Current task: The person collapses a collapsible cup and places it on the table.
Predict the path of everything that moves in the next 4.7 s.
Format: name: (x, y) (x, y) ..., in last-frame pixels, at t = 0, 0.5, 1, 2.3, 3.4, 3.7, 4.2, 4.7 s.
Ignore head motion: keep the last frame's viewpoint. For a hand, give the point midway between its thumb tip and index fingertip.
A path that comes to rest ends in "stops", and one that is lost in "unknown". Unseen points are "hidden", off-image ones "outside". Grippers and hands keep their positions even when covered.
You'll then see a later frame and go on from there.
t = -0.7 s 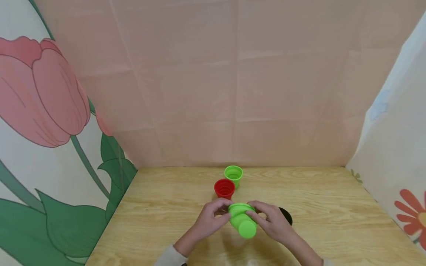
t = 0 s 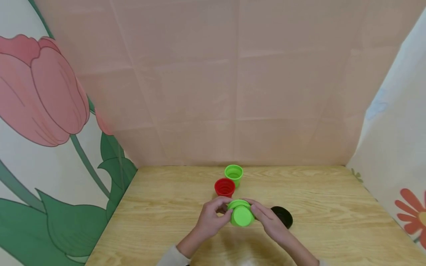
green collapsible cup: (241, 213) (241, 210) (243, 207) (240, 203) (239, 213) (237, 209) (234, 203) (236, 206)
left hand: (242, 208) (242, 204) (244, 206) (242, 202) (240, 202) (237, 200) (232, 197) (233, 205)

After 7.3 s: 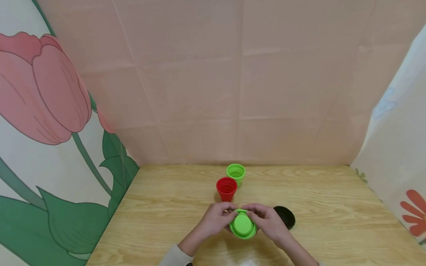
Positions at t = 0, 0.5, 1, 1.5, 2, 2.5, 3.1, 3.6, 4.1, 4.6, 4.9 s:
green collapsible cup: (243, 224) (242, 222) (241, 221) (241, 220) (241, 221) (241, 222) (243, 215) (239, 211) (241, 207) stops
left hand: (247, 213) (247, 211) (245, 210) (244, 209) (246, 213) (245, 214) (246, 207) (241, 202) stops
right hand: (252, 211) (254, 210) (253, 209) (252, 209) (249, 212) (249, 213) (253, 204) (253, 205) (255, 201) stops

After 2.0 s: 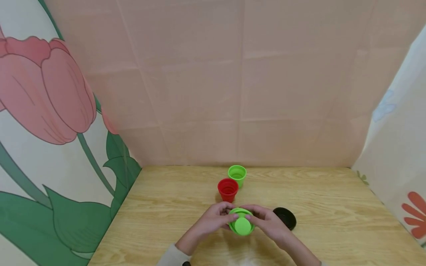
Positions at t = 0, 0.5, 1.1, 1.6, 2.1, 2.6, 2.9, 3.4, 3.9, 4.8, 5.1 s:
green collapsible cup: (242, 222) (242, 222) (244, 216) (240, 212) (242, 207) (240, 205) (241, 205) (237, 211) (236, 209) (238, 220) (238, 220)
left hand: (247, 213) (246, 215) (247, 208) (242, 203) (246, 202) (243, 199) (243, 200) (239, 202) (237, 200) (244, 210) (244, 210)
right hand: (250, 212) (250, 214) (254, 205) (254, 205) (256, 202) (254, 201) (253, 202) (250, 205) (253, 203) (248, 209) (248, 207)

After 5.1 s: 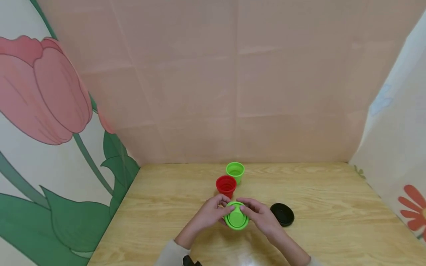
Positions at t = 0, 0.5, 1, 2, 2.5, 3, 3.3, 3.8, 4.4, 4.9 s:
left hand: (242, 206) (243, 207) (244, 206) (239, 212) (239, 212) (236, 209) (239, 214) (242, 225) (243, 217) (237, 206)
right hand: (246, 203) (246, 206) (248, 204) (249, 211) (250, 210) (254, 208) (254, 207) (253, 208) (255, 206) (256, 205)

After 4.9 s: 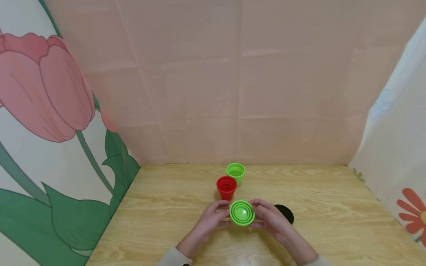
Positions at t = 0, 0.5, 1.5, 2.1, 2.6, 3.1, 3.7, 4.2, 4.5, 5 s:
red collapsible cup: (226, 188) (226, 188) (226, 188) (226, 188) (226, 188) (226, 188) (226, 188) (226, 191) (229, 196) (231, 206)
left hand: (237, 207) (242, 214) (243, 212) (241, 213) (239, 214) (233, 196) (229, 189) (230, 186) (232, 188) (235, 198)
right hand: (257, 206) (256, 209) (258, 209) (258, 209) (258, 210) (252, 196) (241, 192) (241, 192) (240, 191) (243, 200)

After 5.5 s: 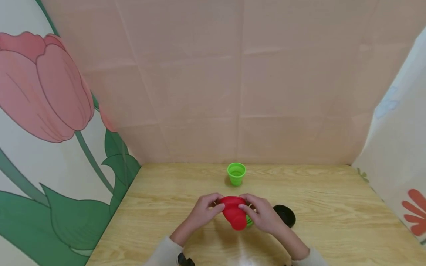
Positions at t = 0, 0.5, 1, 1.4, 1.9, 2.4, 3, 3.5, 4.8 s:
red collapsible cup: (234, 212) (235, 209) (234, 205) (236, 204) (235, 200) (233, 200) (234, 204) (235, 212) (236, 214)
left hand: (234, 205) (237, 204) (236, 199) (238, 203) (238, 197) (237, 198) (236, 201) (239, 205) (241, 211)

